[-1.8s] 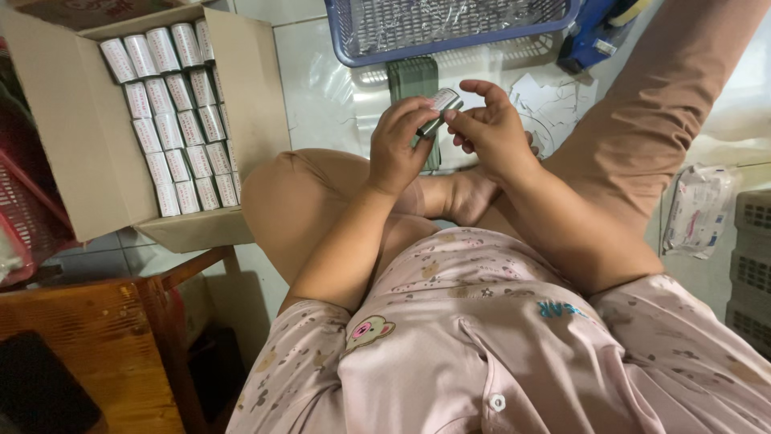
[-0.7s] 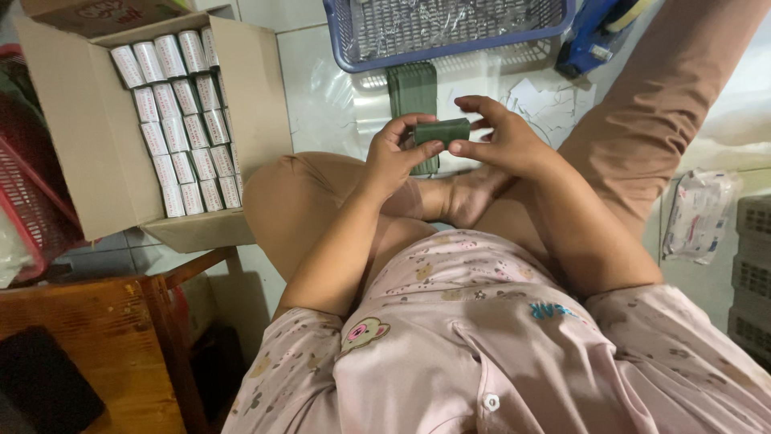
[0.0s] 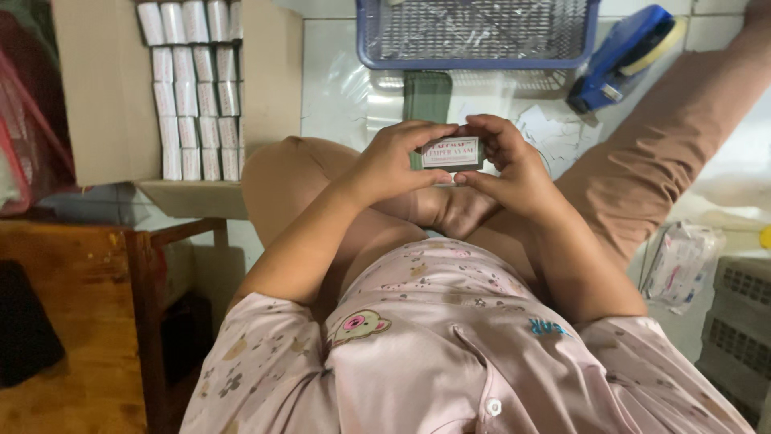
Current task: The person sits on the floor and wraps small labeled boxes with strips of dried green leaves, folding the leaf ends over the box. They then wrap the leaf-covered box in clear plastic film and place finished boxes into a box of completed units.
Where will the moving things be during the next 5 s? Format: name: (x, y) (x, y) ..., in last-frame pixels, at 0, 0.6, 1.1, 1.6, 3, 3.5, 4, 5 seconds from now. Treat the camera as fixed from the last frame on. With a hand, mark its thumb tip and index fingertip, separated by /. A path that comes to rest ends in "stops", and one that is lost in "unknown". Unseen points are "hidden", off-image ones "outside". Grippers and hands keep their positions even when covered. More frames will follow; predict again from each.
green wrapped packet with white label: (451, 153) (215, 75) (187, 78) (175, 40) stops
translucent plastic sheet: (479, 99) (479, 99) (479, 99) (479, 99) (430, 131) (392, 148) (407, 34) (366, 84)
left hand: (444, 182)/(456, 124) (222, 77)/(202, 70) (182, 72)/(160, 67) (360, 193)/(368, 164) (400, 162)/(393, 125) (374, 117)/(378, 119) (399, 158)/(381, 113) (334, 76)/(364, 63)
right hand: (461, 182)/(471, 117) (463, 175)/(472, 138) (421, 172)/(452, 146) (393, 137)/(422, 130) (449, 102)/(449, 108) (393, 131)/(382, 132) (368, 24)/(369, 13) (368, 88)/(368, 75)

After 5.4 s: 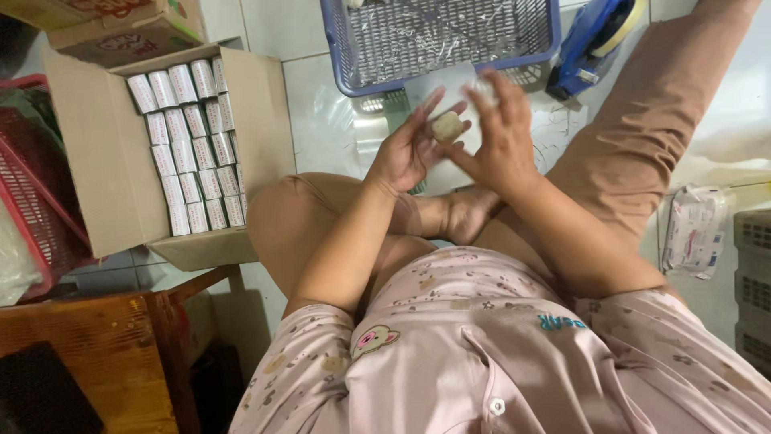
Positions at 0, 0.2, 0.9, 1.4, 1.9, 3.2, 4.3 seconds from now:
translucent plastic sheet: (446, 123) (449, 127) (462, 125) (485, 130) (488, 126) (484, 150) (483, 114)
small pale food roll: (446, 125) (442, 127) (458, 122) (480, 139) (480, 141) (485, 149) (488, 119)
green leaf strip: (418, 105) (418, 105) (418, 105) (418, 105) (418, 105) (418, 105) (489, 129)
left hand: (417, 108)/(445, 90) (418, 114)/(440, 94) (454, 121)/(452, 82) (453, 140)/(481, 115) (485, 145)/(485, 129) (459, 128)/(462, 144) (487, 122)/(486, 110)
right hand: (445, 145)/(467, 95) (438, 148)/(440, 112) (492, 183)/(480, 166) (496, 103)/(497, 101) (499, 108)/(504, 72) (495, 165)/(498, 143) (496, 125)/(494, 116)

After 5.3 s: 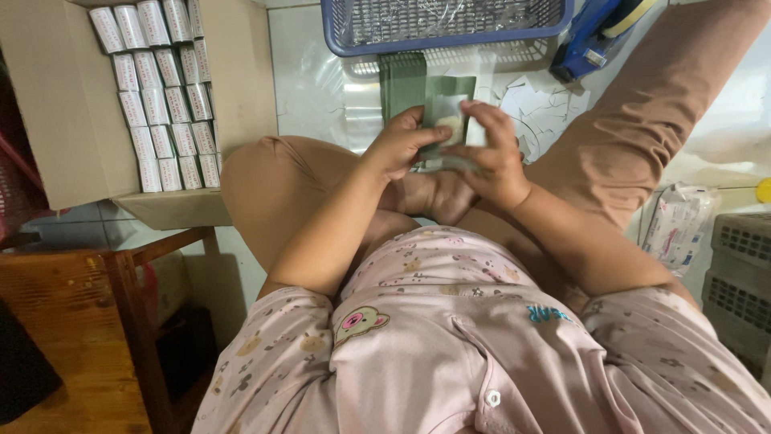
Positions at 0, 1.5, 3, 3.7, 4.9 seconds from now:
green leaf strip: (447, 113) (468, 132) (465, 133) (454, 146) (422, 136)
clear plastic film: hidden (377, 108) (377, 108) (364, 116) (400, 112)
left hand: (443, 129)/(450, 116) (464, 125)/(480, 112) (383, 104)/(347, 82) (365, 96)/(345, 87) (392, 115)/(403, 92)
right hand: (452, 158)/(446, 144) (490, 131)/(480, 113) (474, 136)/(468, 128) (461, 149)/(458, 141) (436, 140)/(425, 129)

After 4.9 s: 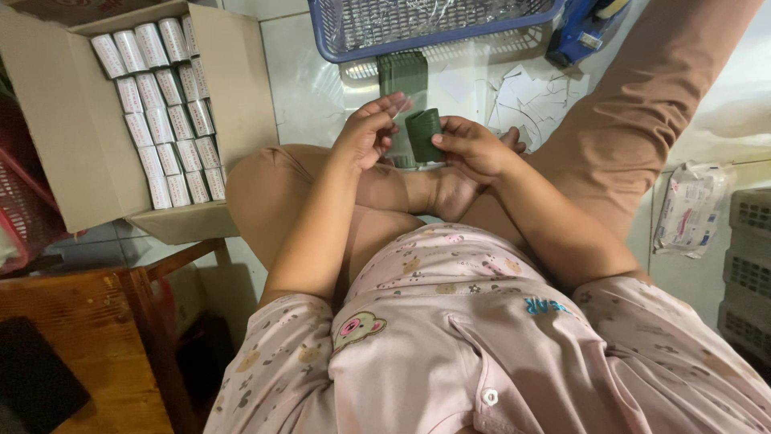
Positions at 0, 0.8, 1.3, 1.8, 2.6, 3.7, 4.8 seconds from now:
green leaf strip: (424, 135) (451, 143) (463, 115) (449, 123) (412, 139) (428, 114) (449, 104)
clear plastic film: (398, 115) (425, 138) (455, 121) (449, 123) (424, 129) (431, 97) (459, 74)
left hand: (393, 116)/(401, 92) (423, 111)/(420, 92) (443, 121)/(443, 112) (441, 120)/(436, 105) (415, 142)/(397, 115) (426, 118)/(397, 87) (453, 109)/(417, 64)
right hand: (439, 138)/(426, 128) (467, 147)/(454, 134) (472, 118)/(466, 105) (468, 120)/(453, 113) (429, 133)/(417, 138) (468, 95)/(466, 96) (468, 103)/(472, 101)

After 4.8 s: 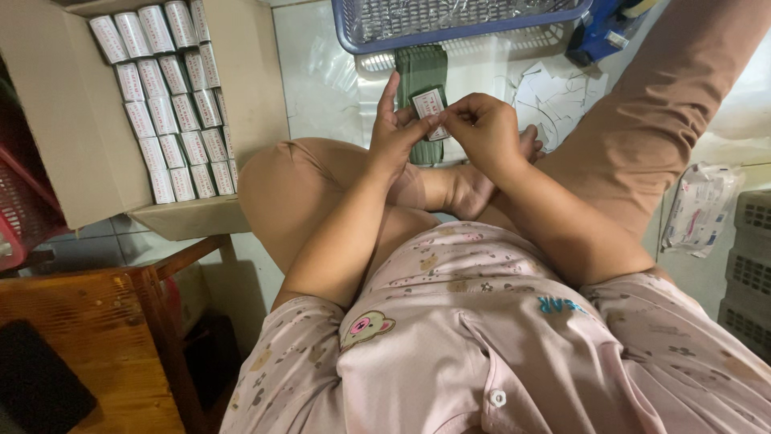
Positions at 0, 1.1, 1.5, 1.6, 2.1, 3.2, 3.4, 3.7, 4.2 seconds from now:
green leaf strip: (428, 115) (422, 122) (427, 126) (427, 127) (425, 130) (430, 119) (426, 123) (427, 127) (421, 125)
clear plastic film: (425, 106) (425, 112) (427, 121) (427, 122) (425, 129) (430, 119) (426, 123) (427, 127) (421, 125)
white label with red print: (430, 112) (422, 125) (425, 130) (425, 132) (424, 131) hidden hidden hidden hidden
left hand: (431, 120)/(397, 74) (427, 116)/(420, 104) (428, 120)/(425, 108) (428, 121)/(423, 105) (420, 122)/(419, 114) (430, 131)/(426, 113) (431, 133)/(427, 115) (429, 133)/(420, 104) (425, 133)/(410, 101)
right hand: (445, 115)/(450, 113) (441, 132)/(452, 106) (442, 125)/(454, 106) (440, 125)/(456, 95) (438, 154)/(430, 138) (442, 129)/(444, 105) (445, 127)/(441, 109) (438, 146)/(437, 109) (589, 34)/(601, 32)

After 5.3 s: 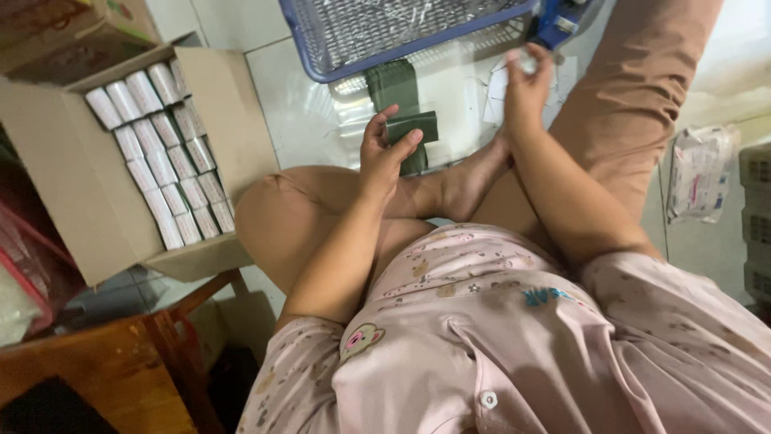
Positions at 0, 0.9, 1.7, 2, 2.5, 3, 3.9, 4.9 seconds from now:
green leaf strip: (412, 129) (410, 130) (427, 116) (434, 125) (444, 139) (439, 142) (225, 129) hidden
clear plastic film: (412, 129) (410, 130) (427, 116) (434, 125) (444, 139) (439, 142) (225, 129) hidden
white label with red print: hidden hidden (427, 107) (436, 110) (437, 122) (438, 133) (223, 133) hidden
left hand: (417, 135)/(397, 108) (416, 139)/(403, 119) (419, 146)/(426, 126) (432, 145)/(428, 121) (443, 152)/(432, 120) (433, 170)/(423, 137) (256, 133)/(218, 118) (238, 112)/(203, 109)
right hand: (501, 65)/(530, 35) (455, 115)/(456, 94) (443, 121)/(445, 92) (446, 126)/(454, 97) (456, 140)/(458, 112) (455, 155)/(443, 120) (488, 171)/(483, 119) (459, 117)/(490, 93)

